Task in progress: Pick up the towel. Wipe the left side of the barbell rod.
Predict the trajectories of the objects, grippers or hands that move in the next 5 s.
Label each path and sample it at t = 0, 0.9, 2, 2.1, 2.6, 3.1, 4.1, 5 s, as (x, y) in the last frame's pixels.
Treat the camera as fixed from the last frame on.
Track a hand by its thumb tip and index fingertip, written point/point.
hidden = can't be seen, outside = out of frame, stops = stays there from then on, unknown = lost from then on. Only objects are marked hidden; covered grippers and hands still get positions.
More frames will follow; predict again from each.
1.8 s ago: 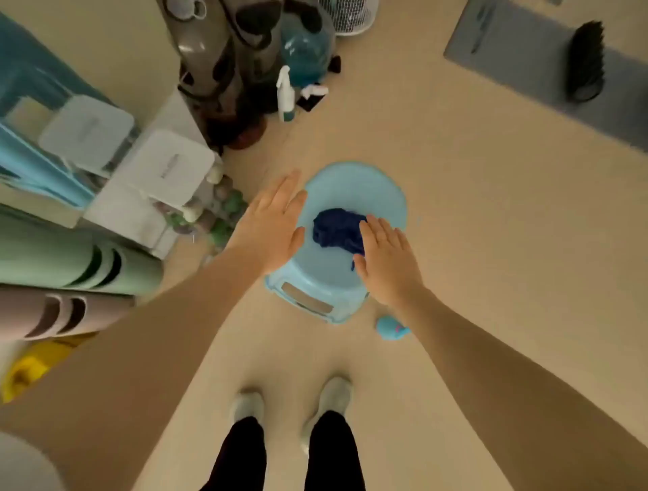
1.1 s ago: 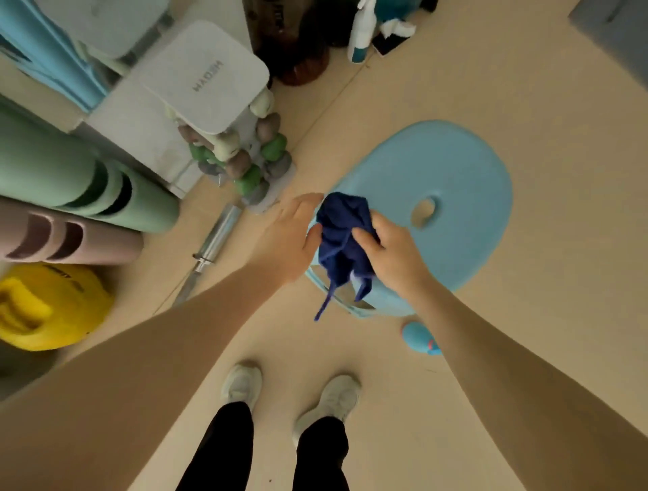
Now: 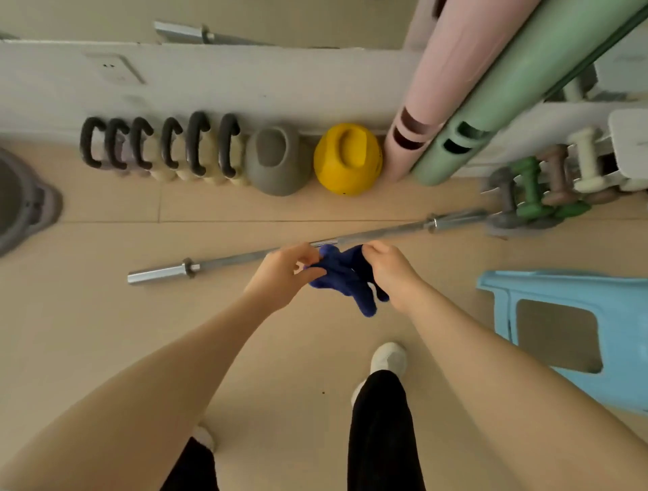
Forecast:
dark blue towel: (347, 275) (117, 277) (140, 273) (142, 278) (157, 280) (159, 280) (160, 268) (176, 258)
steel barbell rod: (316, 245) (316, 245) (331, 243) (330, 244) (323, 247) (324, 246) (327, 239) (326, 233)
left hand: (318, 269)/(317, 266) (99, 280)/(111, 272) (139, 282)/(141, 269) (139, 280)/(140, 270) (140, 280)/(143, 267) (139, 279)/(142, 265) (137, 287)/(139, 272) (136, 270)/(137, 253)
right hand: (365, 246)/(352, 256) (116, 264)/(109, 270) (124, 286)/(137, 287) (133, 281)/(142, 279) (148, 260)/(159, 266) (156, 260)/(163, 265) (140, 284)/(144, 269) (171, 275)/(167, 258)

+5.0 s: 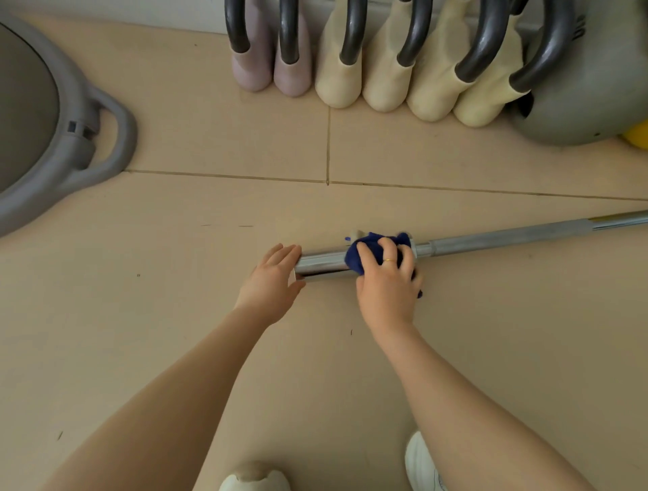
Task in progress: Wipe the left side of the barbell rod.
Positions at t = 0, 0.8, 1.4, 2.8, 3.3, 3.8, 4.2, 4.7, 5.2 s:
dark blue towel: (377, 253) (356, 258) (387, 266) (413, 274) (418, 266) (431, 269) (456, 270) (445, 272) (421, 248)
steel barbell rod: (620, 220) (618, 216) (626, 228) outside outside outside outside (645, 243) (637, 224)
left hand: (300, 274)/(295, 241) (297, 267)/(295, 241) (310, 285)/(303, 266) (358, 292)/(360, 259) (338, 314)/(352, 281) (342, 320)/(357, 285) (344, 317)/(359, 289) (347, 298)/(357, 270) (356, 308)/(362, 270)
right hand: (367, 287)/(363, 254) (357, 275)/(356, 242) (387, 286)/(388, 251) (429, 297)/(412, 275) (436, 265)/(408, 254) (433, 255)/(409, 265) (439, 248)/(425, 261) (430, 253)/(439, 261) (423, 267)/(413, 239)

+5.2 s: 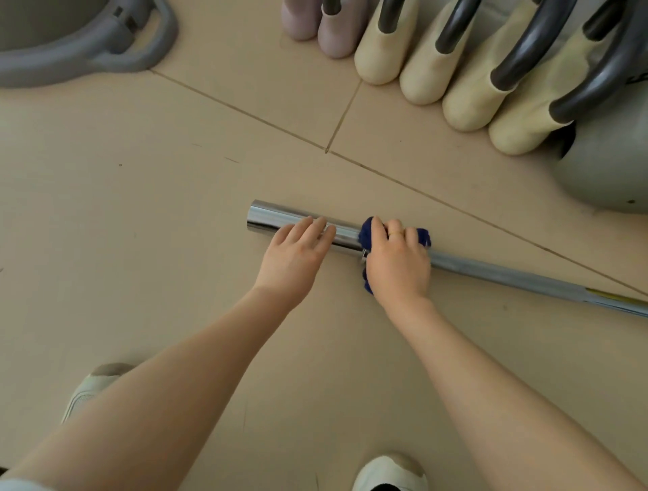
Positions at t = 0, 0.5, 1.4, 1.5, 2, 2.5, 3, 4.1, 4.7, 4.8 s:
dark blue towel: (385, 246) (392, 244) (368, 231) (373, 248) (389, 239) (372, 242) (329, 236) (316, 235) (408, 267) (421, 271)
steel barbell rod: (618, 303) (621, 292) (614, 281) (610, 279) (604, 277) (618, 300) (572, 288) (606, 287) (638, 296) (644, 298)
left hand: (298, 277)/(319, 243) (311, 238)/(334, 199) (315, 226)/(335, 186) (315, 226)/(334, 186) (308, 240)/(330, 208) (298, 268)/(321, 245) (255, 217)/(265, 207) (263, 237)/(264, 213) (330, 262)/(353, 221) (335, 249)/(365, 211)
right hand: (379, 266)/(381, 235) (381, 281)/(381, 239) (367, 242)/(354, 226) (367, 266)/(352, 250) (398, 211)/(365, 198) (384, 220)/(372, 195) (338, 231)/(328, 214) (319, 242)/(313, 211) (415, 271)/(417, 243) (436, 274)/(432, 252)

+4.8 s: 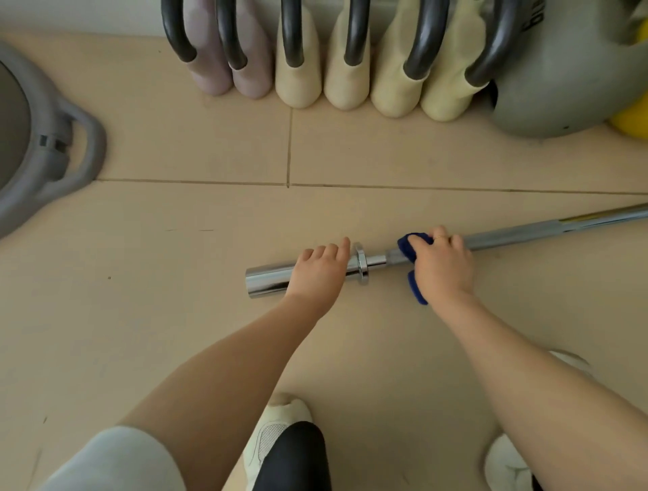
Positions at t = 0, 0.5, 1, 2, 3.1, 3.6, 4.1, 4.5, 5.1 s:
dark blue towel: (415, 259) (417, 258) (442, 249) (422, 244) (418, 228) (468, 213) (454, 219) (480, 229) (418, 236)
steel barbell rod: (604, 218) (615, 218) (620, 214) (624, 211) (609, 184) (614, 184) (619, 189) (620, 195) (624, 190)
left hand: (333, 271)/(345, 228) (332, 268)/(360, 233) (367, 270)/(366, 243) (365, 257)/(365, 235) (363, 248)/(354, 199) (357, 250)/(352, 204) (356, 264)/(368, 252) (371, 287)/(375, 262) (362, 256)/(378, 217)
right hand: (428, 257)/(417, 238) (427, 256)/(420, 239) (448, 245)/(441, 238) (431, 242)/(419, 226) (426, 234)/(419, 230) (478, 232)/(467, 215) (465, 229)/(451, 224) (486, 224)/(474, 205) (419, 257)/(408, 221)

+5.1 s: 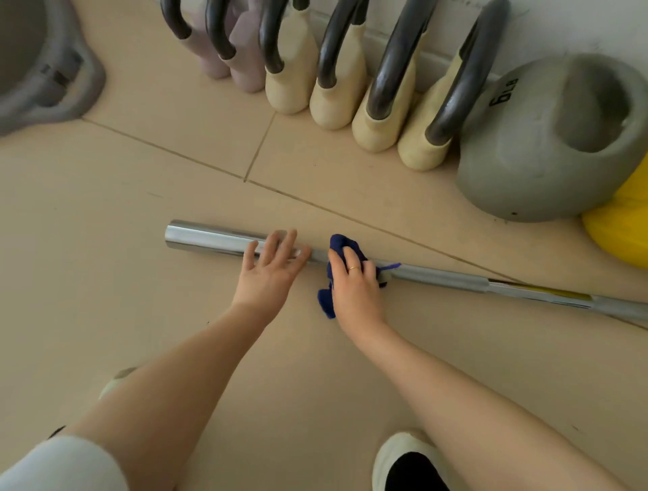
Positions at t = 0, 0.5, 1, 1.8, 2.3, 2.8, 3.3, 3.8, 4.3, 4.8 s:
dark blue towel: (341, 268) (309, 272) (308, 289) (360, 309) (410, 315) (461, 321) (443, 325) (433, 321) (373, 313) (366, 308)
steel barbell rod: (540, 294) (529, 293) (521, 312) (530, 324) (537, 326) (542, 328) (545, 333) (544, 333) (538, 333) (535, 334)
left hand: (278, 269)/(308, 237) (272, 301)/(281, 250) (277, 287)/(291, 237) (269, 292)/(293, 263) (281, 294)/(297, 261) (349, 330)/(367, 310) (361, 301)/(373, 288) (360, 305)/(374, 292) (292, 308)/(316, 265) (326, 295)/(347, 267)
right hand: (334, 289)/(337, 251) (308, 265)/(308, 247) (309, 264)/(307, 257) (360, 282)/(354, 278) (409, 307)/(405, 290) (460, 325)/(464, 305) (452, 301)/(448, 293) (443, 311)/(437, 296) (360, 294)/(354, 284) (367, 309)/(368, 286)

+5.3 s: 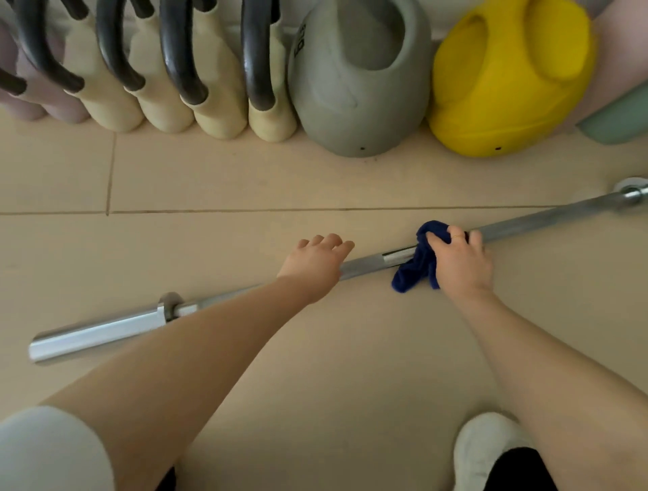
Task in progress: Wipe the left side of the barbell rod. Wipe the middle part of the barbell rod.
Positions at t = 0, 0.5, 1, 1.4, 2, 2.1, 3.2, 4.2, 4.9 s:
dark blue towel: (425, 255) (406, 265) (417, 253) (420, 251) (423, 254) (417, 254) (446, 241) (483, 233) (552, 261)
steel barbell rod: (425, 250) (462, 249) (468, 253) (469, 246) (470, 241) (469, 239) (509, 235) (552, 238) (552, 238)
left hand: (338, 263)/(350, 235) (355, 262)/(357, 254) (359, 264)/(357, 254) (363, 263)/(357, 252) (363, 263)/(356, 257) (363, 262)/(355, 258) (376, 259)/(381, 238) (408, 269)/(420, 227) (549, 230)/(549, 209)
right hand: (439, 254)/(431, 233) (415, 252)/(403, 239) (404, 233)/(413, 234) (398, 247)/(405, 244) (384, 282)/(379, 251) (384, 280)/(374, 250) (441, 282)/(420, 249) (493, 271)/(475, 239) (568, 204)/(543, 221)

